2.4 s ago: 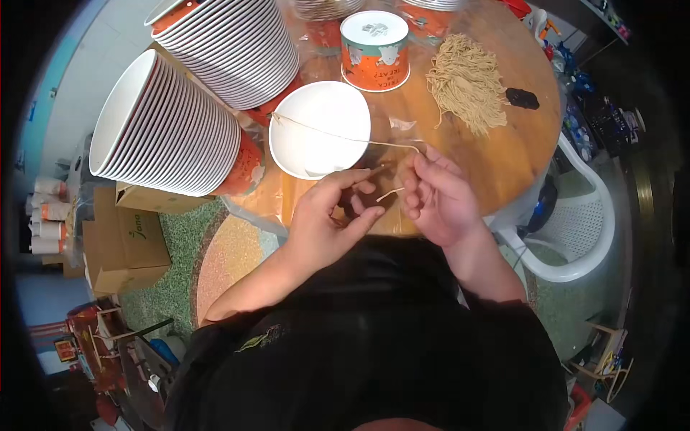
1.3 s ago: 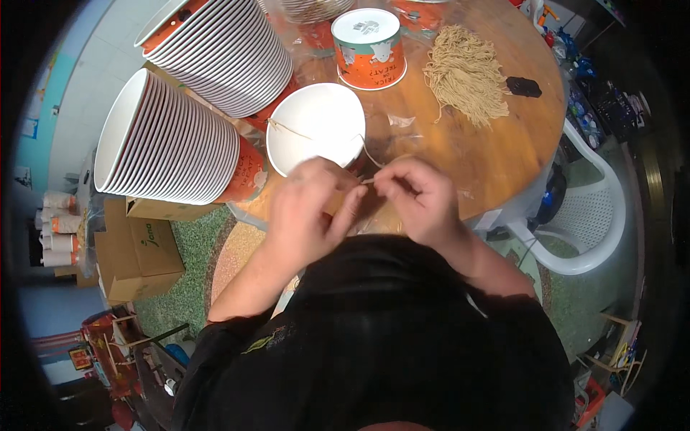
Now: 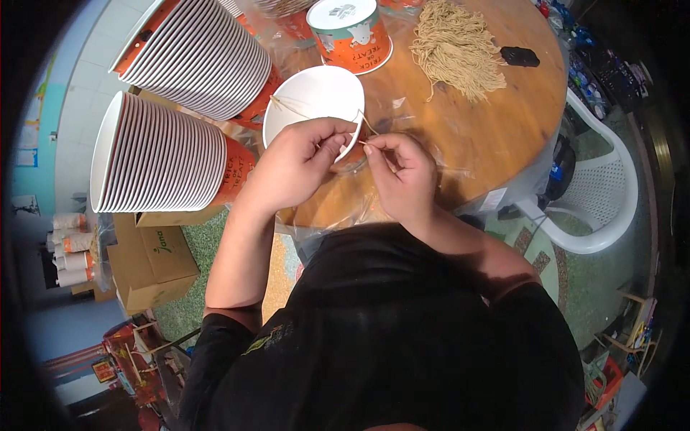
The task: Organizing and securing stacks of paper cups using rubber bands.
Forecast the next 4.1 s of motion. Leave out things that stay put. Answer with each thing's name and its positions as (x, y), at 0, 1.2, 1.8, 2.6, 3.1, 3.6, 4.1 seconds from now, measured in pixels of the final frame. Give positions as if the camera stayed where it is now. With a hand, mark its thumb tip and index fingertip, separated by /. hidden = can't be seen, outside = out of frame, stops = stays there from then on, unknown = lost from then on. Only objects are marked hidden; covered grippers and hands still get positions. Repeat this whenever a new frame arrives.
orange Halloween paper bucket: (316, 108) (319, 102) (314, 101) (327, 99) (335, 100) (330, 102) (329, 94)
tan twine string: (363, 120) (370, 104) (364, 128) (363, 130) (377, 129) (377, 131) (362, 122)
left hand: (349, 144)/(351, 134) (347, 140)/(348, 129) (359, 127)/(349, 131) (366, 140)/(356, 132) (371, 148)/(373, 133) (370, 150)/(378, 129) (355, 127)/(355, 100)
right hand: (369, 150)/(373, 146) (382, 116)/(386, 112) (372, 136)/(379, 120) (371, 135)/(382, 130) (382, 131)/(398, 122) (386, 140)/(393, 123) (381, 127)/(387, 116)

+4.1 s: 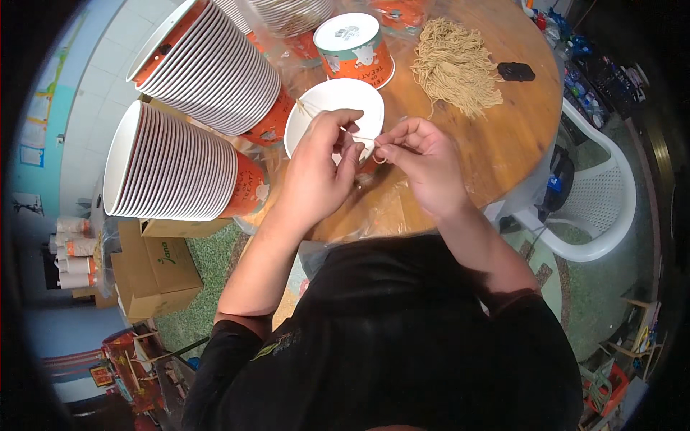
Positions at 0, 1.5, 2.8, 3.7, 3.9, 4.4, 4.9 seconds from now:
tan twine string: (367, 140) (373, 148) (369, 141) (379, 147) (373, 146) (382, 153) (383, 149)
left hand: (360, 145)/(359, 120) (365, 150)/(365, 147) (364, 139)/(360, 134) (372, 154)/(373, 147) (374, 154)/(372, 146) (368, 156)/(370, 151) (374, 145)/(377, 147)
right hand: (384, 145)/(389, 134) (382, 153)/(388, 140) (375, 144)/(383, 140) (384, 149)/(392, 140) (383, 154)/(393, 141) (401, 146)/(405, 149) (391, 159)/(398, 150)

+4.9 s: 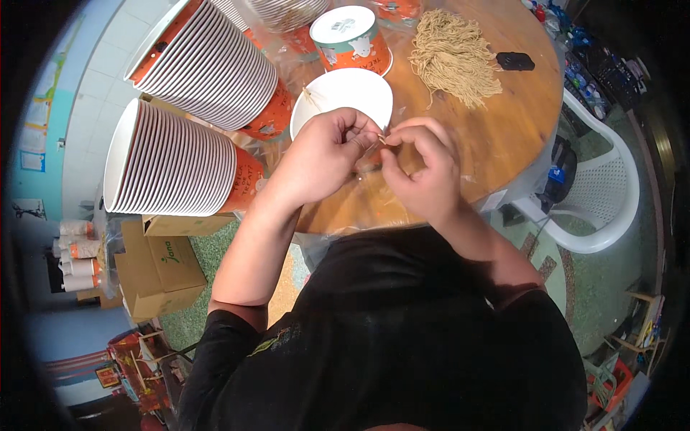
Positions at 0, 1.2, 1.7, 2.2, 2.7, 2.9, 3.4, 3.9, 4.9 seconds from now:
orange Halloween paper bucket: (343, 102) (362, 100) (367, 101) (363, 95) (357, 97) (355, 100) (357, 100) (348, 110) (341, 116)
tan twine string: (382, 138) (372, 157) (379, 134) (385, 133) (398, 128) (394, 138) (400, 139) (397, 138) (390, 151)
left hand: (373, 135)/(375, 137) (367, 131)/(366, 117) (366, 128)/(364, 112) (378, 131)/(380, 124) (374, 141)/(385, 117) (380, 160)/(395, 137) (387, 152)/(388, 134) (392, 150)/(395, 126) (383, 139)/(386, 151)
right hand: (389, 147)/(396, 138) (384, 164)/(386, 158) (386, 140)/(388, 132) (386, 140)/(379, 137) (393, 147)/(388, 146) (397, 152)/(390, 149) (400, 151)/(393, 148) (404, 152)/(405, 147) (393, 157)/(398, 156)

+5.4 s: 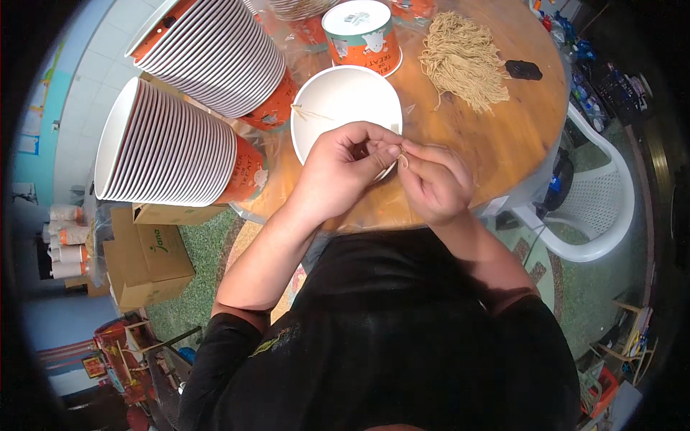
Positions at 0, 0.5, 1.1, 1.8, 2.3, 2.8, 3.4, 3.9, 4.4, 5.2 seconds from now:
orange Halloween paper bucket: (347, 112) (344, 106) (350, 155) (409, 83) (353, 20) (358, 33) stops
tan twine string: (397, 153) (379, 152) (306, 173) (332, 145) (340, 70) hidden hidden hidden hidden hidden
orange Halloween paper bucket: (163, 28) (163, 28) (163, 28) (163, 28) (163, 28) (163, 28) (112, 2) (374, 96) (356, 121) (346, 120)
left hand: (398, 147)/(399, 146) (361, 131)/(362, 131) (272, 173)/(271, 168) (325, 180)/(309, 168) (342, 84)/(350, 76) (366, 145)/(361, 133) (368, 147)/(364, 136) (316, 126)/(320, 122) (370, 179)/(371, 167) (356, 203)/(357, 195)
right hand: (400, 155)/(408, 153) (392, 170)/(410, 173) (407, 163)/(446, 121) (430, 104)/(463, 69) (333, 20)/outside (200, 29)/outside unknown

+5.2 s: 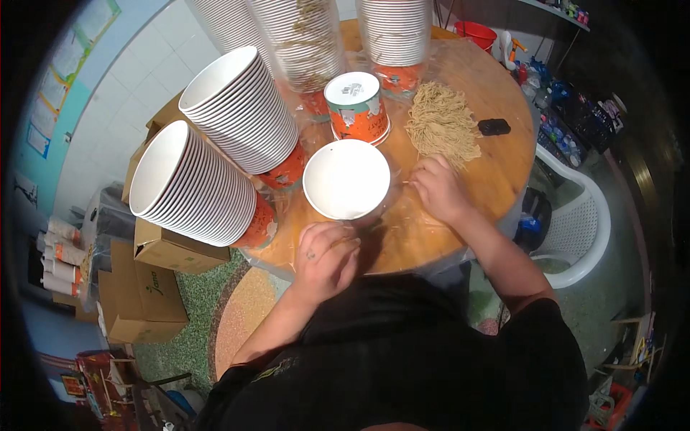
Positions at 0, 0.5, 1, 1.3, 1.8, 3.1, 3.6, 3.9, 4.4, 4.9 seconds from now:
tan twine string: (408, 182) (391, 213) (387, 240) (374, 246) (361, 262) (386, 229) (392, 229) (392, 235) (365, 238) (366, 252)
left hand: (355, 248)/(357, 240) (379, 249)/(377, 227) (381, 237)/(381, 226) (364, 245)/(365, 243) (354, 258)/(353, 259) (352, 264)/(361, 265) (396, 269)/(386, 240) (391, 253)/(390, 249) (362, 264)/(368, 252) (363, 261)/(360, 254)
right hand: (419, 182)/(419, 179) (399, 214)/(402, 211) (388, 234)/(383, 233) (383, 244)/(381, 241) (370, 268)/(373, 259) (421, 201)/(425, 199) (403, 214)/(393, 221) (400, 217)/(391, 227) (371, 266)/(366, 243) (372, 259)/(373, 253)

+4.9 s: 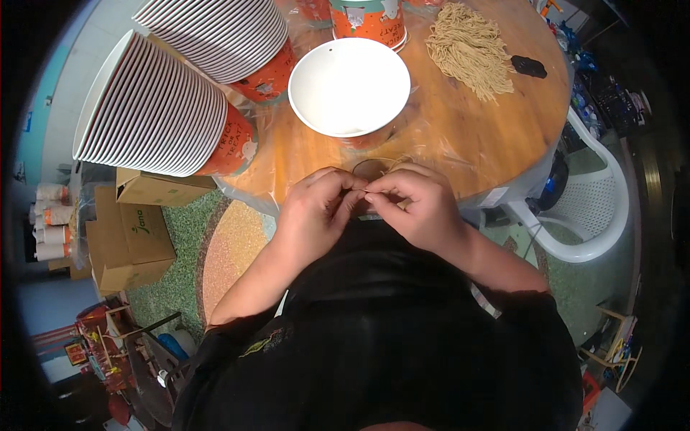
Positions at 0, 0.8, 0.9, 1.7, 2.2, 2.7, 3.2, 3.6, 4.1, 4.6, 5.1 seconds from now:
tan twine string: (367, 183) (364, 181) (369, 182) (368, 177) (367, 178) (365, 178) (359, 171) (357, 170) (357, 169) (361, 172) (380, 139)
left hand: (361, 194)/(359, 185) (368, 187)/(364, 175) (367, 188)/(363, 180) (363, 148)/(375, 124) (371, 144)/(376, 127) (369, 146)/(373, 124) (365, 130)/(361, 128) (365, 130)/(366, 126) (367, 124)/(362, 121) (374, 126)/(348, 135) (374, 127)/(370, 122)
right hand: (374, 193)/(376, 185) (376, 188)/(382, 184) (376, 187)/(382, 182) (387, 146)/(384, 146) (386, 143)/(380, 144) (384, 141)/(377, 143) (382, 134)/(375, 140) (376, 136)/(373, 141) (381, 138)/(378, 141) (377, 137)/(375, 141) (383, 148)/(381, 147)

